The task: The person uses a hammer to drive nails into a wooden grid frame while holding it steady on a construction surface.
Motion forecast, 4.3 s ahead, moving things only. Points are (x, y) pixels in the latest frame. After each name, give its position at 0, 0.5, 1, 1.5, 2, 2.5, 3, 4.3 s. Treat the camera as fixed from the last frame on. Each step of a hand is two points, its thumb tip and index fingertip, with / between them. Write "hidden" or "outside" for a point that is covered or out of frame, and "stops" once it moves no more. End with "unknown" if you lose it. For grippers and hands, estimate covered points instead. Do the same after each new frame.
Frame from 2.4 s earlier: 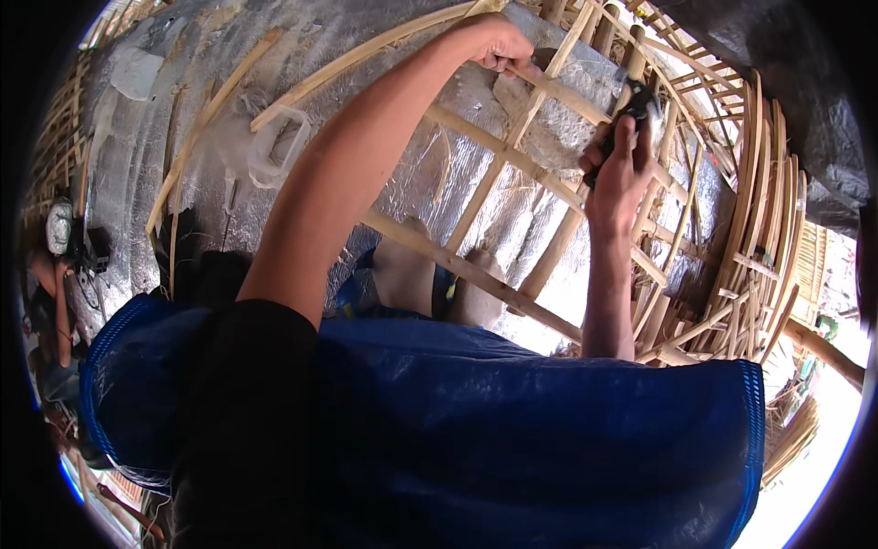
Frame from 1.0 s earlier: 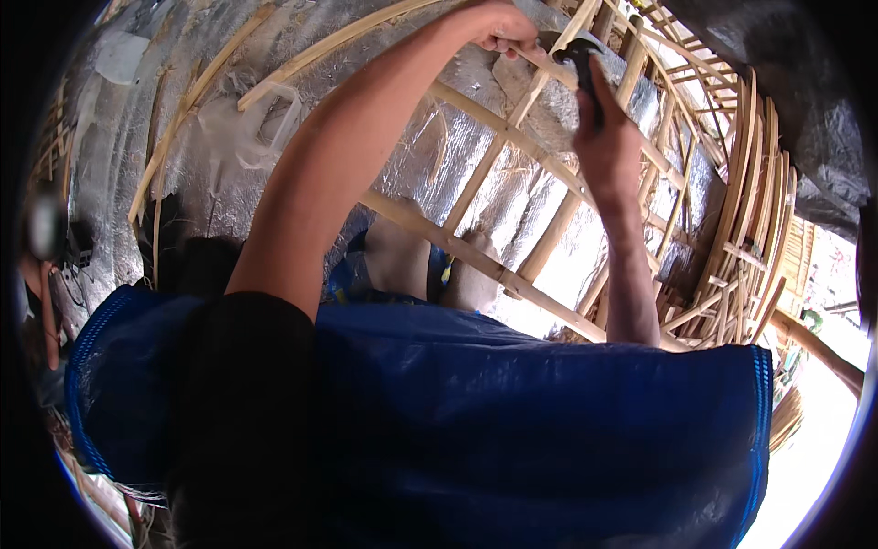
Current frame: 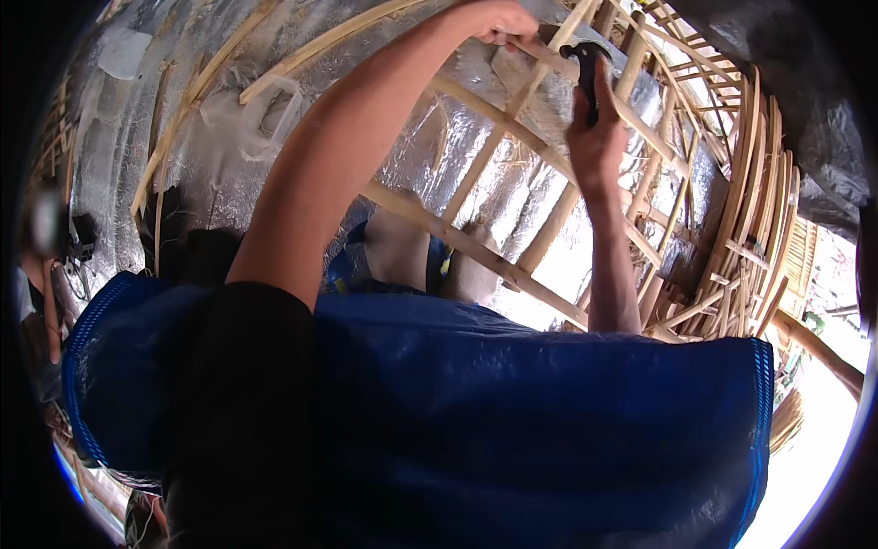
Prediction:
black claw hammer: (589, 77) (654, 110) (692, 89) (658, 71) (621, 89) (623, 105) (615, 108) (608, 110)
bamboo grid frame: (551, 156) (554, 157) (552, 152) (542, 146) (546, 157) (546, 167) (538, 169) (535, 167)
short bamboo slat: (617, 106) (611, 97) (608, 89) (598, 76) (601, 87) (604, 94) (598, 100) (595, 106)
left hand: (529, 47)/(521, 47) (519, 43)/(511, 45) (515, 35)/(510, 38) (529, 39)/(518, 43) (536, 53)/(501, 42) (536, 47)/outside (520, 35)/outside (511, 41)/outside
right hand: (612, 91)/(639, 67) (631, 91)/(653, 70) (628, 77)/(650, 52) (613, 84)/(636, 59) (608, 98)/(633, 95) (607, 110)/(618, 113) (605, 114)/(615, 112) (598, 116)/(608, 115)

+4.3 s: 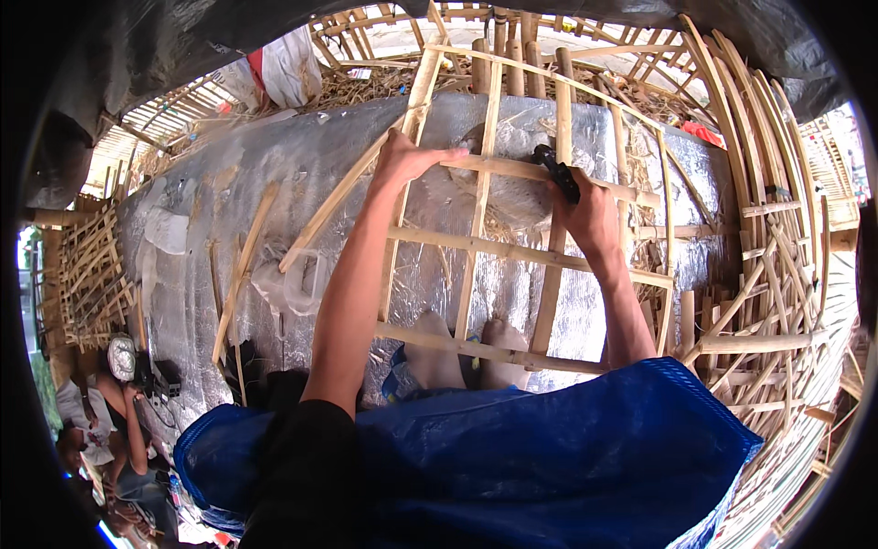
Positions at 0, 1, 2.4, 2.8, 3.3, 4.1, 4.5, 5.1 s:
black claw hammer: (560, 174) (571, 173) (536, 162) (544, 172) (528, 168) (556, 153) (597, 162) (545, 166)
bamboo grid frame: (524, 254) (529, 254) (535, 248) (534, 242) (528, 246) (539, 244) (530, 244) (527, 250)
left hand: (461, 155)/(400, 133) (484, 154)/(462, 145) (492, 155)/(456, 165) (495, 151)/(460, 156) (493, 151)/(460, 157) (492, 145)/(458, 162) stops
right hand: (553, 184)/(564, 178) (563, 187)/(574, 177) (527, 182)/(538, 181) (528, 177)/(540, 174) (534, 177)/(545, 180) (548, 170)/(554, 181) (555, 169)/(560, 168) (535, 184)/(548, 183)

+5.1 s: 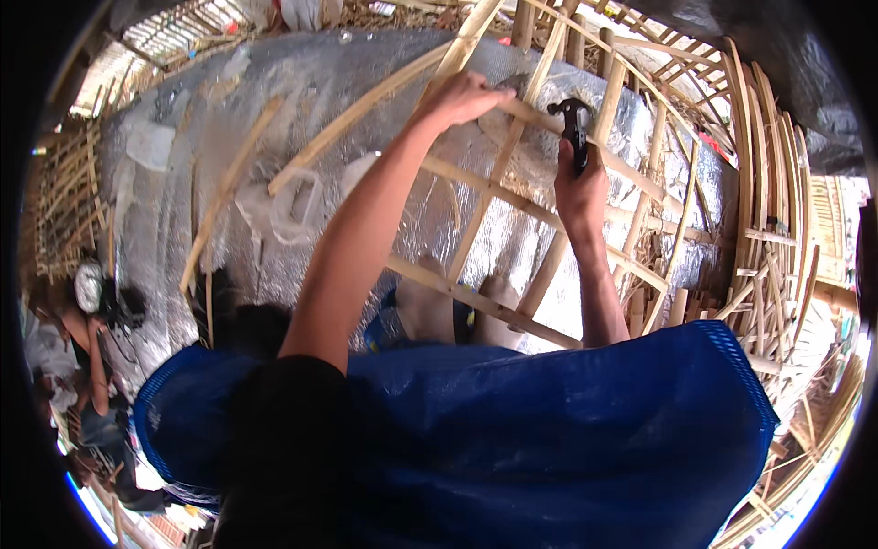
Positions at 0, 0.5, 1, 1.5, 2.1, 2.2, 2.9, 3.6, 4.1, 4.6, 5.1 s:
black claw hammer: (575, 129) (582, 129) (578, 126) (576, 127) (579, 126) (582, 126) (597, 133) (616, 129) (622, 126) (596, 119) (638, 123)
left hand: (514, 93)/(483, 102) (498, 90)/(472, 97) (507, 96)/(472, 98) (519, 100)/(483, 114) (520, 96)/(486, 111) (513, 95)/(479, 108) (528, 102)/(490, 107) (522, 97)/(486, 114) (531, 97)/(509, 108) (508, 84)/(485, 88) (520, 97)/(481, 108)
right hand: (562, 145)/(573, 147) (569, 141)/(579, 141) (569, 137)/(582, 134) (567, 139)/(581, 138) (568, 138)/(582, 135) (572, 141)/(581, 135) (575, 140)/(588, 136) (593, 131)/(585, 137) (595, 128)/(598, 136) (573, 122)/(572, 133) (621, 118)/(613, 133)

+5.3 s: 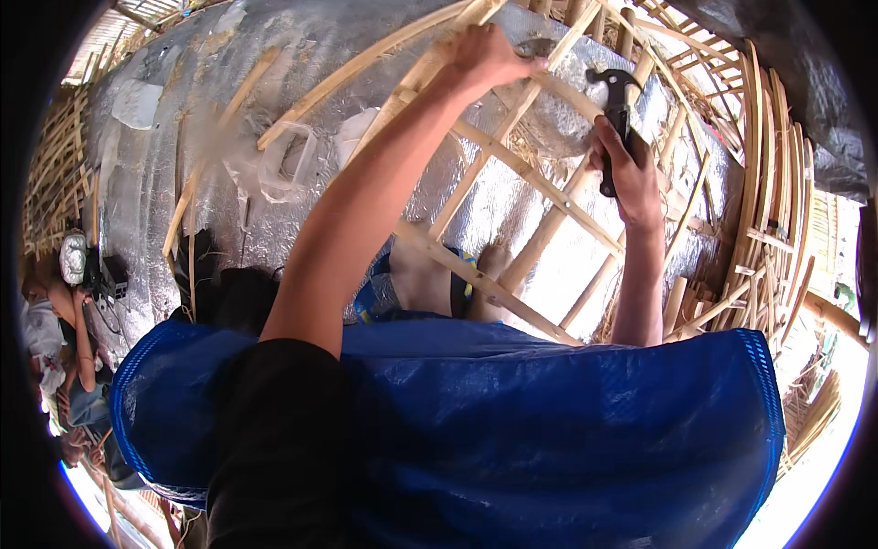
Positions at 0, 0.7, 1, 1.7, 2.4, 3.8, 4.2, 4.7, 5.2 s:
black claw hammer: (616, 115) (689, 235) (691, 209) (706, 191) (706, 199) (706, 191) stops
bamboo grid frame: (539, 181) (547, 195) (532, 192) (567, 193) stops
short bamboo slat: (604, 122) (607, 141) (595, 131) (612, 127) (613, 137) (621, 121) (621, 109) (623, 111) (622, 118)
left hand: (548, 72)/(496, 63) (531, 67)/(444, 10) (482, 69)/(423, 0) (513, 76)/(447, 43) (585, 153)/(575, 92) (518, 78)/(541, 72) (528, 73)/(525, 65) (529, 72)/(537, 69) (523, 75)/(538, 71)
right hand: (600, 117)/(598, 136) (678, 221)/(683, 234) (678, 204)/(670, 218) (695, 186)/(691, 200) (692, 195)/(689, 209) (688, 188)/(691, 206) (689, 183)/(692, 200) stops

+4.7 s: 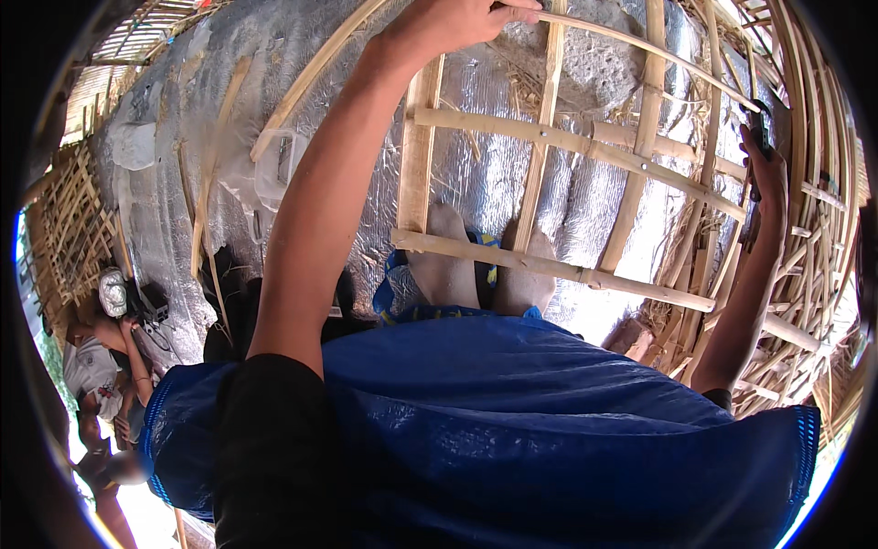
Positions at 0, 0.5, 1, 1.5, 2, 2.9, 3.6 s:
black claw hammer: (760, 135) (759, 136) (760, 134) (777, 137) (687, 49) (706, 39) (625, 41)
left hand: (523, 13)/(533, 9) (516, 18)/(535, 11) (527, 20)/(544, 15) (520, 21)/(536, 22) (526, 27)/(538, 16) (683, 157)/(649, 65) (662, 141)/(657, 64)
right hand: (740, 128)/(742, 145) (739, 133)/(742, 146) (741, 136)/(743, 144) (755, 130)/(768, 148) (650, 66)/(674, 70) (682, 50)/(684, 74) (628, 61)/(622, 99)

